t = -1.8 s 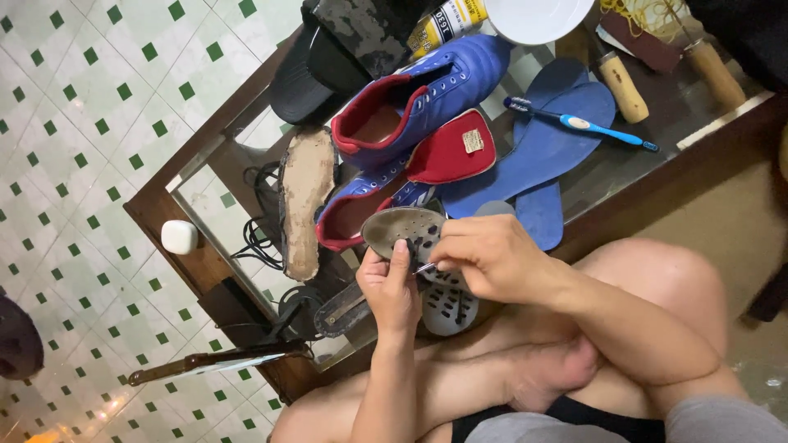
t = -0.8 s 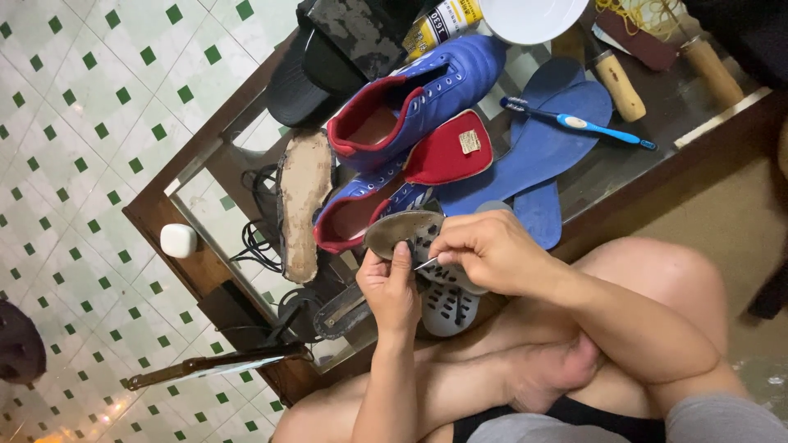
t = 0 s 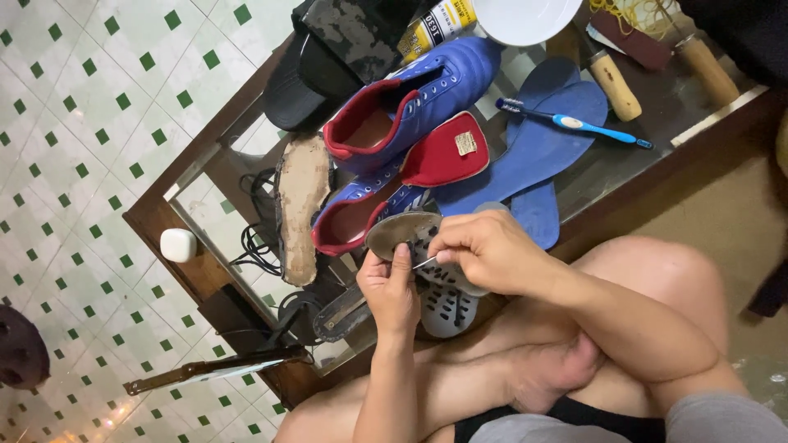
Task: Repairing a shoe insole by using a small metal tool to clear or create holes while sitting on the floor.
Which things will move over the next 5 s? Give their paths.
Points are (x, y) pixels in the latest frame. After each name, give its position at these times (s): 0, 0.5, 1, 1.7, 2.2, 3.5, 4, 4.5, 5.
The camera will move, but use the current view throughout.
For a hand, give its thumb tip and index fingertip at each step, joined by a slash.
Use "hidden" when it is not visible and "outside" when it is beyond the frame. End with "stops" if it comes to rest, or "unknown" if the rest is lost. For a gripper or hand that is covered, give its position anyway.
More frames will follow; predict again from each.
thin metal needle tool: (428, 261) (436, 248) (447, 246) (448, 224) (433, 252) (436, 243) (439, 242) stops
right hand: (436, 253)/(434, 265) (443, 244)/(446, 255) (456, 244)/(464, 246) (461, 225)/(458, 228) (443, 248)/(447, 259) (452, 242)/(452, 253) (453, 240)/(454, 248) (457, 243)/(454, 247) (451, 240)/(455, 247)

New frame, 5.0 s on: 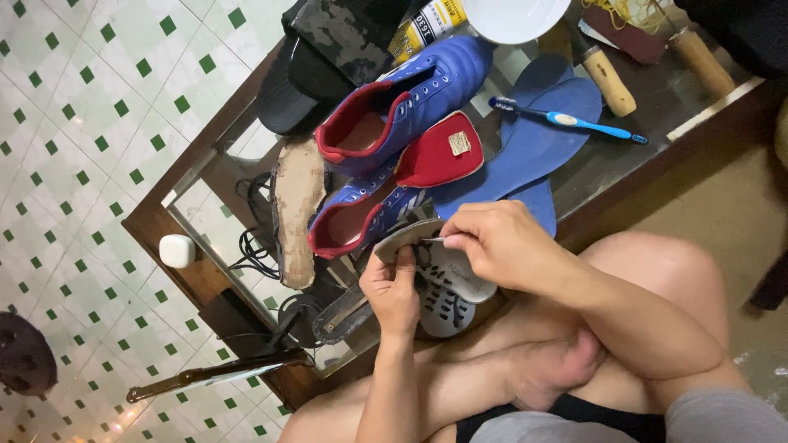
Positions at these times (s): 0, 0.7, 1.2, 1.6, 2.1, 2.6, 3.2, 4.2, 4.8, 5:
grey perforated insole with black lacing: (428, 258) (429, 259) (434, 266) (415, 294) (417, 295) (420, 303) (429, 313) (417, 306) (409, 307) (401, 310)
thin metal needle tool: (436, 239) (435, 243) (454, 254) (425, 271) (423, 272) (426, 264) (447, 208) (473, 202) (444, 236) (429, 257)
left hand: (407, 248)/(410, 240) (409, 249)/(414, 242) (403, 250)/(411, 250) (389, 287)/(396, 280) (383, 279)/(401, 277) (395, 293)/(402, 292) (400, 311)/(422, 303) (396, 286)/(409, 295) (386, 286)/(400, 295) (380, 286)/(389, 295)
right hand: (446, 240)/(451, 248) (449, 242)/(450, 249) (467, 254)/(464, 260) (435, 268)/(431, 272) (429, 267)/(439, 281) (430, 257)/(441, 270) (455, 208)/(460, 219) (472, 193)/(470, 201) (456, 215)/(446, 236) (433, 241)/(449, 259)

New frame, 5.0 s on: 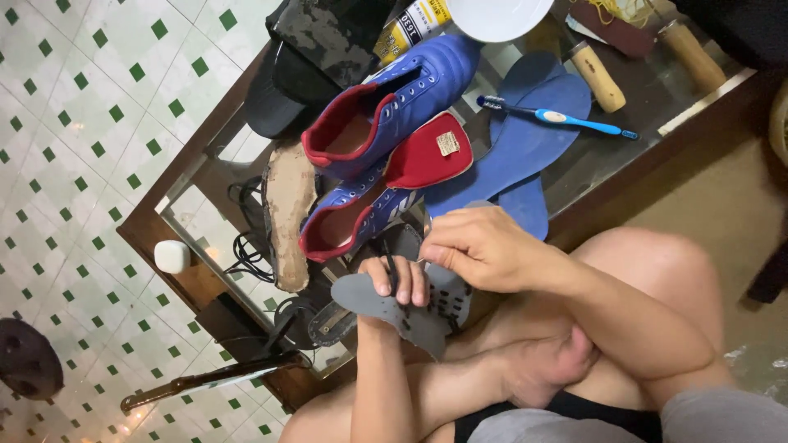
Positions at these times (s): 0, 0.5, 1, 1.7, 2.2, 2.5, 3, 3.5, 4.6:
grey perforated insole with black lacing: (396, 313) (396, 313) (401, 302) (415, 294) (427, 285) (427, 290) (399, 302) (390, 305) (408, 278)
thin metal needle tool: (421, 261) (411, 266) (410, 270) (419, 243) (426, 232) (463, 193) (451, 223) (450, 227) (466, 219)
left hand: (375, 289)/(385, 298) (379, 286)/(382, 293) (391, 290)/(394, 284) (408, 287)/(404, 282) (407, 269)/(410, 265) (403, 261)/(405, 254) (399, 257)/(406, 252) (399, 262)/(413, 240) (398, 253)/(401, 248)
right hand: (424, 244)/(441, 261) (423, 261)/(404, 258) (419, 262)/(407, 280) (425, 241)/(426, 248) (428, 228)/(432, 237) (447, 205)/(442, 233) (457, 229)/(434, 263) (437, 238)/(435, 269) (429, 241)/(440, 245)

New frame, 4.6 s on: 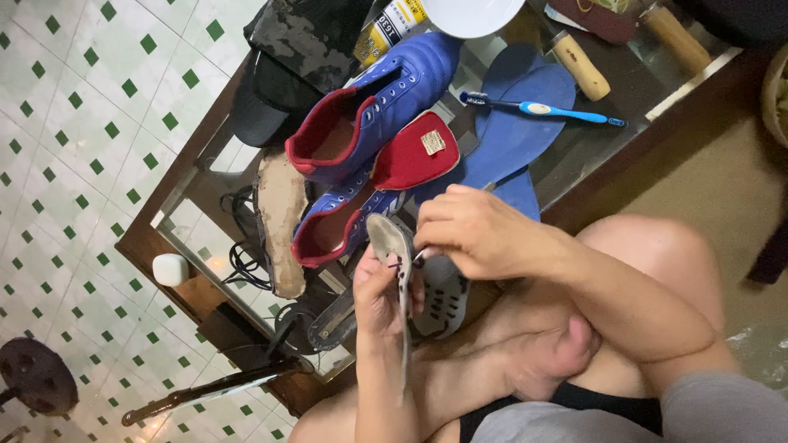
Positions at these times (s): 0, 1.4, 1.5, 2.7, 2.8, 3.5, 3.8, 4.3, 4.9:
grey perforated insole with black lacing: (401, 283) (414, 277) (416, 277) (411, 268) (411, 269) (412, 265) (416, 266) (415, 263) (414, 270)
thin metal needle tool: (452, 223) (458, 221) (458, 219) (453, 230) (450, 230) (414, 252) (414, 247) (414, 242) (422, 241)
right hand: (416, 247)/(428, 251) (411, 235)/(419, 239) (406, 237)/(424, 242) (412, 249)/(414, 256) (412, 249)/(413, 253) (422, 253)/(425, 256) (423, 250)/(424, 252) (423, 247)/(422, 250) (433, 244)/(430, 248)

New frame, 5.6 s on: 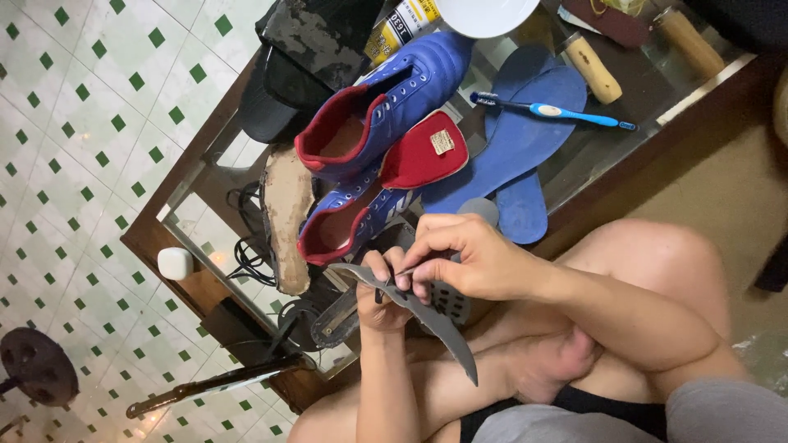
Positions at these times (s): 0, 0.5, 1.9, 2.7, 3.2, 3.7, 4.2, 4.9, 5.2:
grey perforated insole with black lacing: (416, 308) (417, 302) (427, 295) (401, 306) (401, 296) (400, 291) (407, 283) (415, 296) (415, 302)
thin metal needle tool: (408, 272) (415, 279) (433, 224) (457, 228) (422, 232) (422, 254) (422, 260) (479, 216) (478, 240)
left hand: (390, 288)/(380, 283) (400, 293)/(392, 286) (416, 279)/(404, 258) (401, 260)/(407, 261) (376, 273)/(368, 267) (382, 278)/(369, 273) (395, 275)/(385, 274) (392, 260)/(388, 263) (400, 269)/(395, 259)
right hand: (415, 269)/(404, 273) (424, 284)/(414, 281) (438, 223)/(440, 230) (420, 250)/(433, 258) (433, 231)/(435, 239) (434, 257)/(439, 255) (431, 259)/(432, 255) (446, 228)/(447, 246) (423, 262)/(445, 265)

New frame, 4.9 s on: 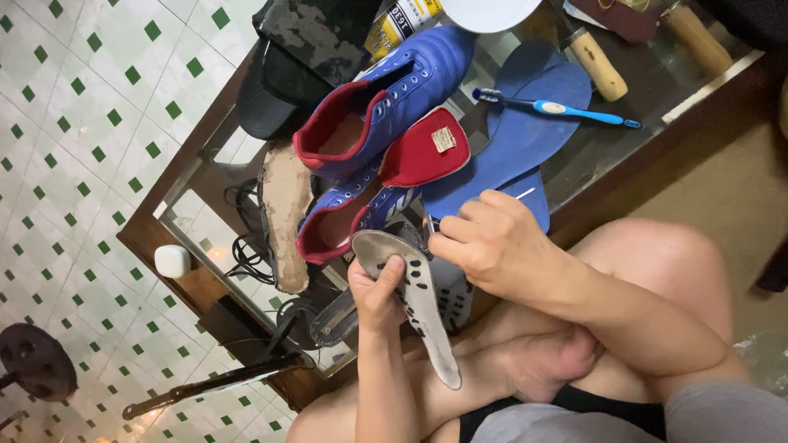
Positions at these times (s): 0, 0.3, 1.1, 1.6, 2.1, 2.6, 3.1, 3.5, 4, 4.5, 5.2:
grey perforated insole with black lacing: (416, 295) (415, 302) (411, 311) (412, 311) (415, 309) (417, 306) (416, 300) (415, 291) (412, 297) (420, 297) (420, 299)
thin metal needle tool: (480, 217) (478, 241) (476, 263) (476, 263) (475, 264) (459, 270) (465, 258) (476, 228) stops
left hand: (393, 260)/(389, 262) (400, 268)/(396, 259) (409, 285)/(409, 278) (410, 280)/(412, 278) (410, 279)/(415, 281) (417, 279)/(427, 276) (427, 277)/(427, 282) (409, 267)/(409, 270) (401, 269)/(397, 275) (419, 271)/(412, 281) (413, 266)/(408, 278)
right hand: (447, 229)/(448, 247) (423, 263)/(445, 266) (427, 289)/(445, 297) (429, 286)/(451, 296) (431, 292)/(456, 299) (444, 281)/(456, 295) (443, 271)/(460, 287) (434, 248)/(457, 256) (423, 251)/(452, 260) (432, 244)/(456, 264) (435, 249)/(444, 265)

